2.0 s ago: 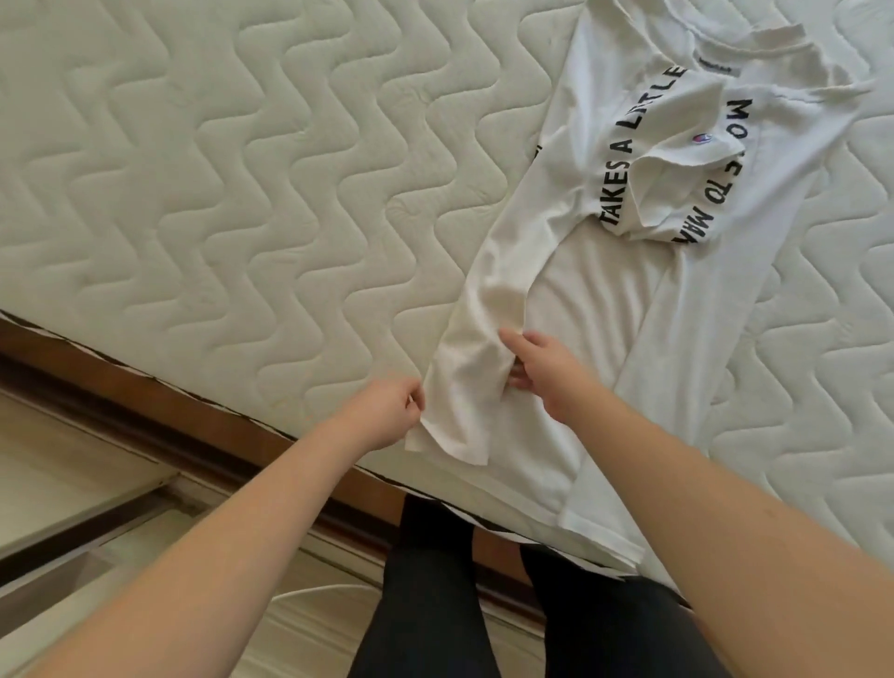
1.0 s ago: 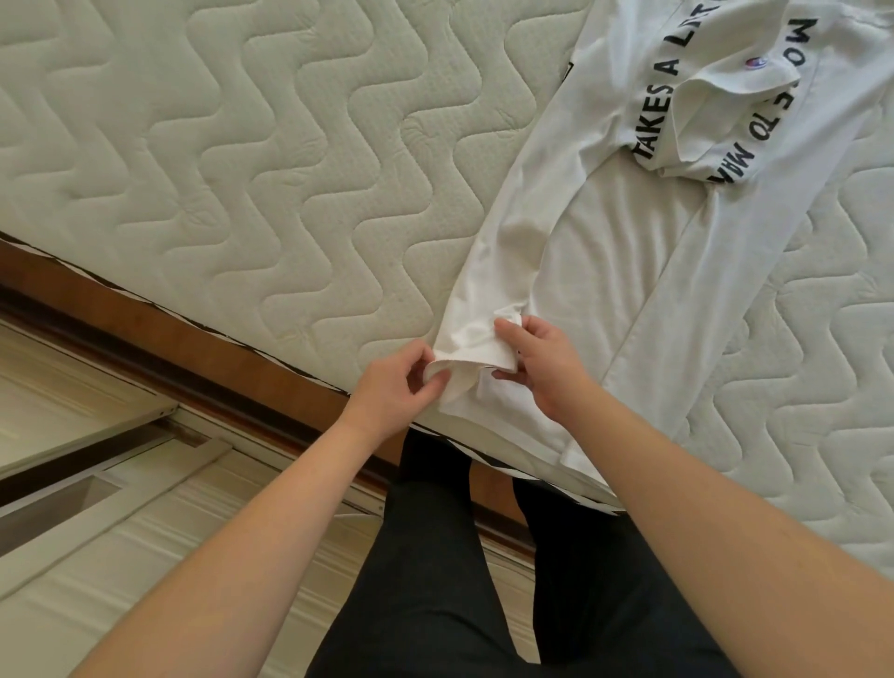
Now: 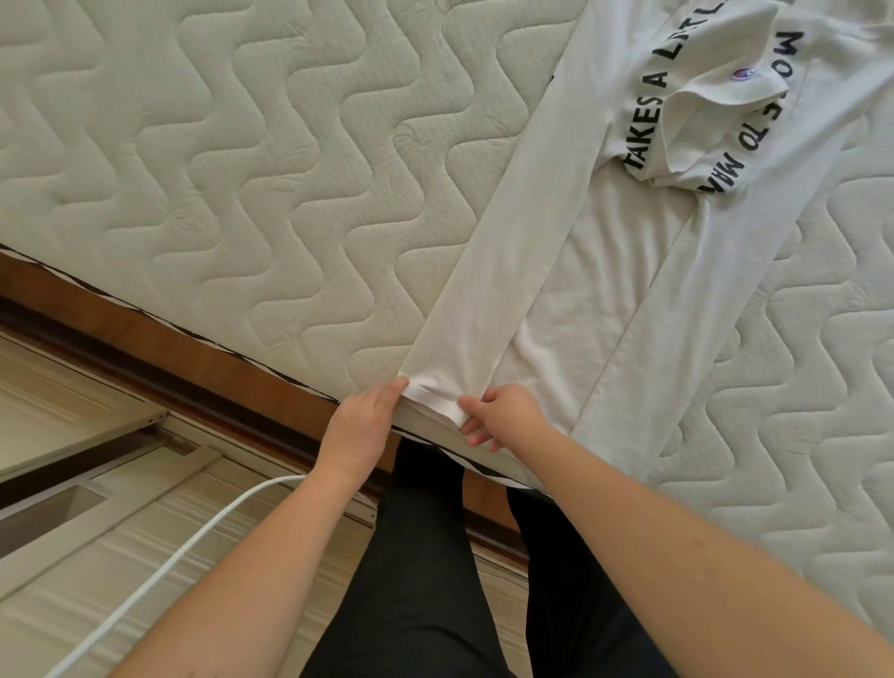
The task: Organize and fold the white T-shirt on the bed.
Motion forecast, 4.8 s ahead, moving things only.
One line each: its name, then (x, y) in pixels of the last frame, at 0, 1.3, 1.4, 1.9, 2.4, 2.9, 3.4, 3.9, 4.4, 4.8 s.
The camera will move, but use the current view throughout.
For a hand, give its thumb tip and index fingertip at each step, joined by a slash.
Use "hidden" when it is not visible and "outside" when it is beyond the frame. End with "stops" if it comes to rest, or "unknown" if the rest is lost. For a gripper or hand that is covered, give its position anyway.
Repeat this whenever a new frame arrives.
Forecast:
white T-shirt with black lettering: (645, 224) (638, 223) (638, 223) (631, 221) (649, 196) (649, 199) (640, 215) (642, 209) (646, 202) (653, 199)
left hand: (391, 417)/(398, 381) (490, 217)/(498, 197) (523, 155)/(531, 134) outside outside outside (636, 172)/(668, 120) (581, 111)/(574, 60) (547, 87)/(536, 109) (538, 151)/(534, 154)
right hand: (462, 399)/(466, 416) (568, 236)/(566, 244) (608, 191)/(608, 197) (709, 50)/(759, 40) (733, 79)/(741, 79) (717, 113)/(741, 90) (774, 71)/(803, 101) (757, 126)/(805, 122) (727, 102)/(733, 108) (718, 110)/(734, 100)

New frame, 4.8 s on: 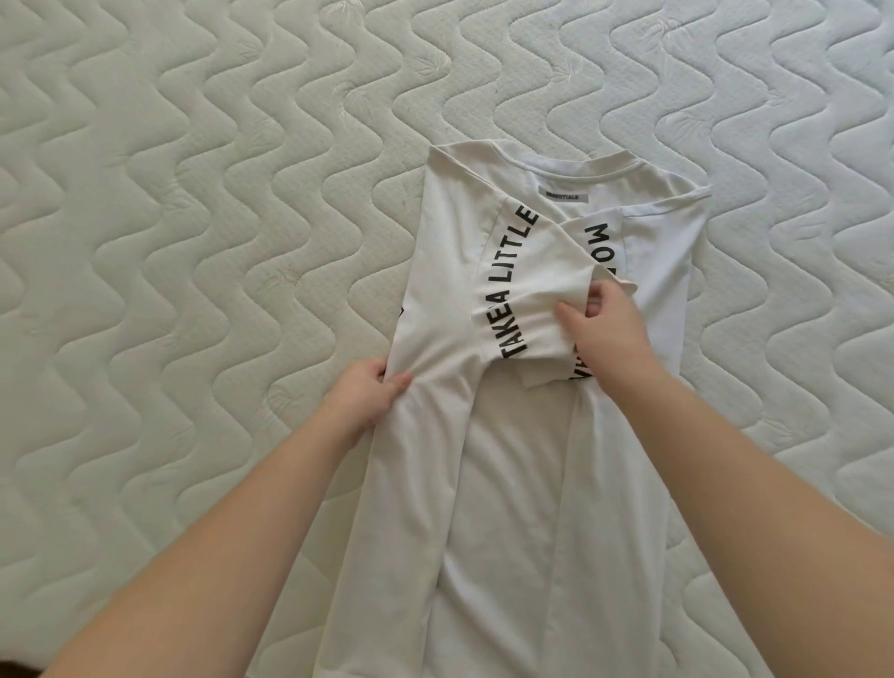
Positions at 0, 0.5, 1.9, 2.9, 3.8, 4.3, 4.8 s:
white T-shirt with black lettering: (528, 398) (521, 411) (526, 429) (532, 379) (531, 401) (533, 384) (528, 394)
left hand: (409, 374)/(410, 371) (400, 439)/(385, 439) (368, 502)/(365, 509) (461, 157)/(464, 198) (516, 272)/(484, 251) (574, 229)/(574, 220) (616, 356)/(616, 299)
right hand: (554, 307)/(567, 293) (550, 358)/(548, 382) (486, 447)/(486, 454) (469, 339)/(454, 313) (560, 308)/(547, 291) (601, 314)/(580, 280) (673, 305)/(630, 297)

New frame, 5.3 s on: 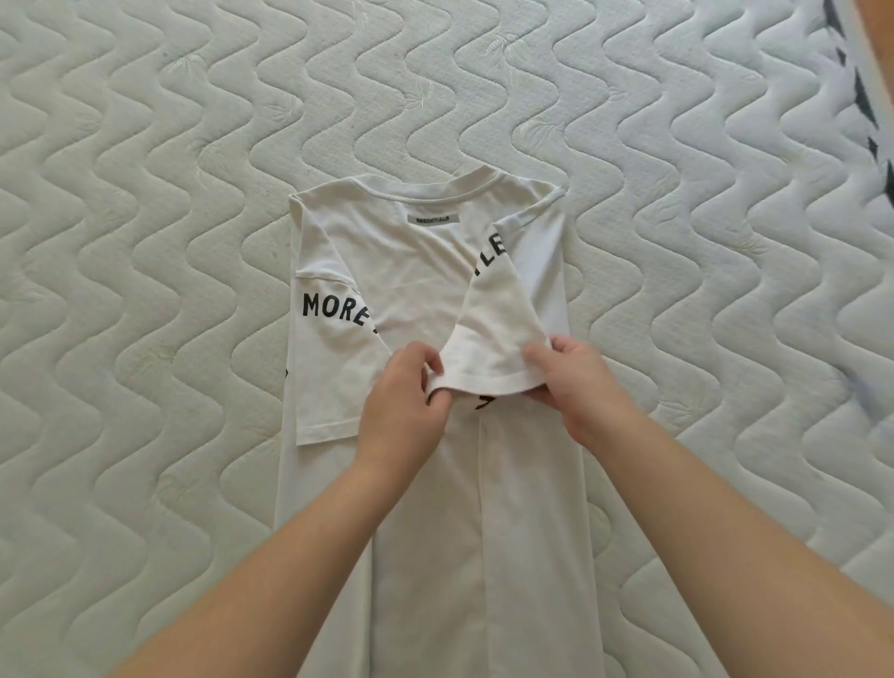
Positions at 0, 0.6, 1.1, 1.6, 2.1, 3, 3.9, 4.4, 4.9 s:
white T-shirt with black lettering: (433, 426) (435, 427) (442, 417) (440, 416) (438, 421) (438, 426) (431, 447) (433, 436) (435, 425)
left hand: (442, 387)/(442, 373) (536, 202)/(512, 195) (563, 194)/(545, 205) (544, 202)/(512, 216) (536, 205)/(526, 215) (548, 217)/(516, 247) (475, 372)/(462, 354) (382, 295)/(380, 273) (317, 199)/(312, 214)
right hand: (522, 351)/(511, 349) (521, 339)/(513, 338) (537, 341)/(529, 348) (528, 342)/(522, 366) (550, 397)/(531, 405) (519, 398)/(509, 423) (547, 412)/(562, 434) (527, 310)/(533, 315) (537, 197)/(548, 202)

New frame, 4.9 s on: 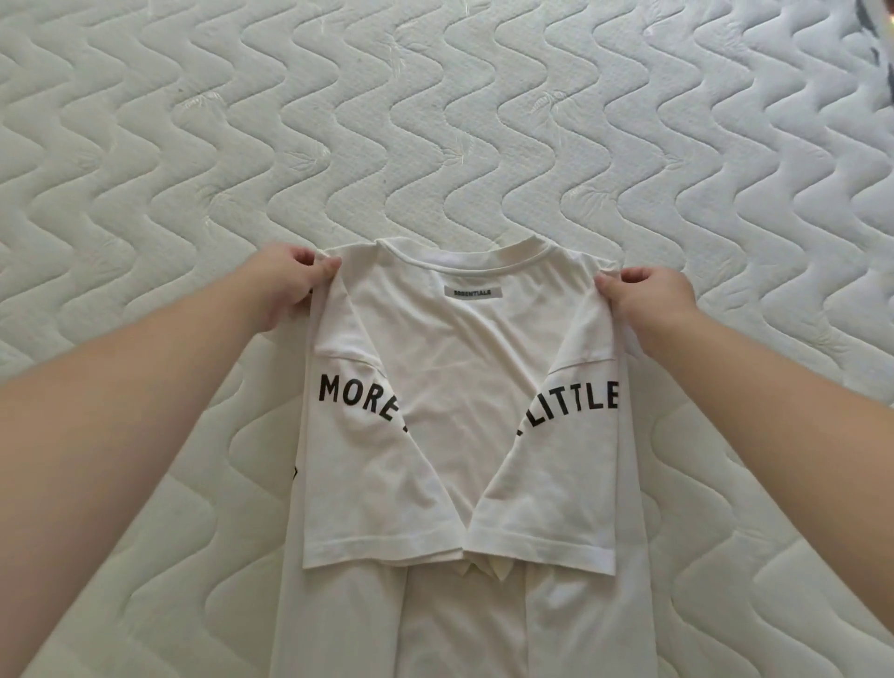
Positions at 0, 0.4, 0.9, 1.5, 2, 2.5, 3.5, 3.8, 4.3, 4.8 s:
white T-shirt with black lettering: (468, 538) (465, 526) (466, 526) (467, 529) (464, 550) (466, 586) (471, 584) (468, 576) (469, 662) outside
left hand: (342, 261)/(334, 275) (360, 271)/(336, 260) (342, 244)/(353, 255) (348, 238)/(340, 248) (380, 357)/(357, 299) (436, 515)/(410, 448) outside outside outside outside
right hand: (591, 273)/(601, 278) (592, 273)/(608, 271) (612, 262)/(607, 258) (601, 263)/(609, 263) (572, 344)/(621, 301) (484, 540)/(495, 477) outside outside outside outside

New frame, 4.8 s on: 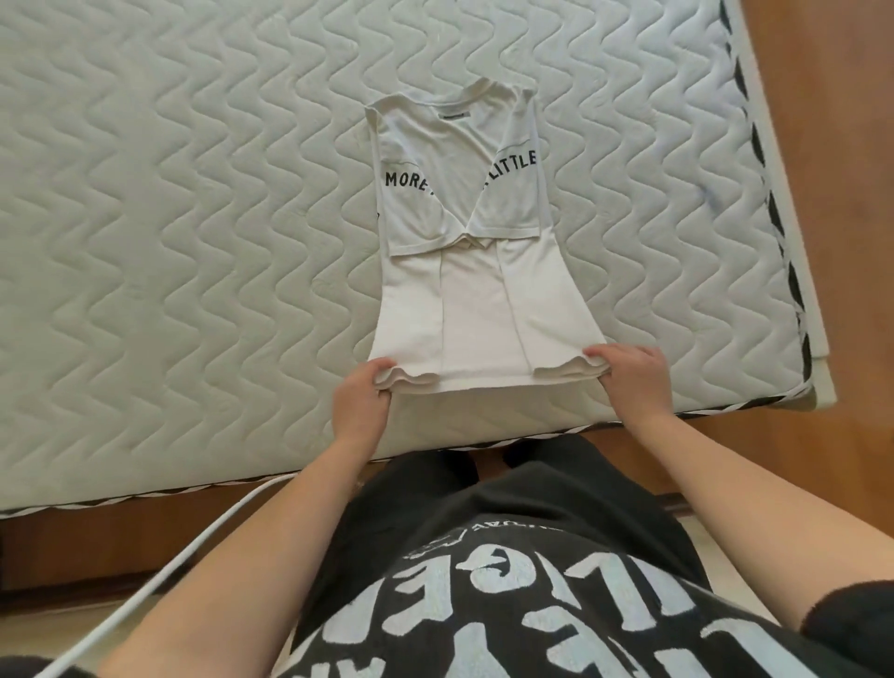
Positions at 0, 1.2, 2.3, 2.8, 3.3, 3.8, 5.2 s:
white T-shirt with black lettering: (472, 252) (495, 319) (477, 270) (472, 271) (474, 273) (470, 259) (489, 207)
left hand: (379, 393)/(390, 363) (435, 413)/(432, 409) (387, 190)/(397, 186) (385, 177)/(386, 178) (399, 191)/(380, 186) (388, 179)/(393, 170) (417, 256)/(401, 259)
right hand: (608, 371)/(590, 354) (618, 387)/(608, 376) (533, 158)/(521, 161) (517, 146)/(513, 151) (516, 172)/(523, 154) (528, 156)/(532, 149) (585, 237)/(594, 236)

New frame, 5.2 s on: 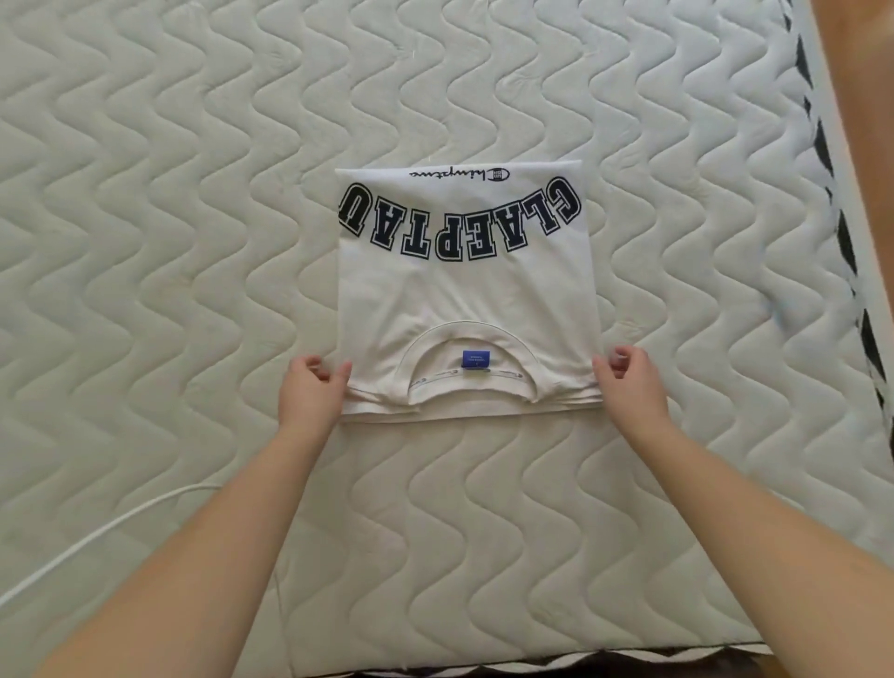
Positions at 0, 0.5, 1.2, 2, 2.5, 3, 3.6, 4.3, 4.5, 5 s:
white T-shirt with black lettering: (465, 287) (467, 301) (418, 341) (411, 333) (413, 334) (412, 335) (401, 339) (376, 369) (392, 380) hidden
left hand: (346, 362)/(325, 360) (359, 389)/(348, 389) (268, 354)/(255, 353) (469, 510)/(479, 525) (487, 489)/(480, 493) (486, 494)/(482, 495) (487, 496)/(486, 498) (342, 508)/(340, 503) (257, 532)/(251, 527) unknown
right hand: (599, 356)/(612, 351) (585, 378)/(595, 388) (473, 492)/(476, 498) (430, 381)/(429, 384) (409, 360)/(403, 364) (289, 349)/(269, 344) (281, 368)/(275, 346) (392, 242)/(454, 229) (527, 206)/(608, 225) unknown

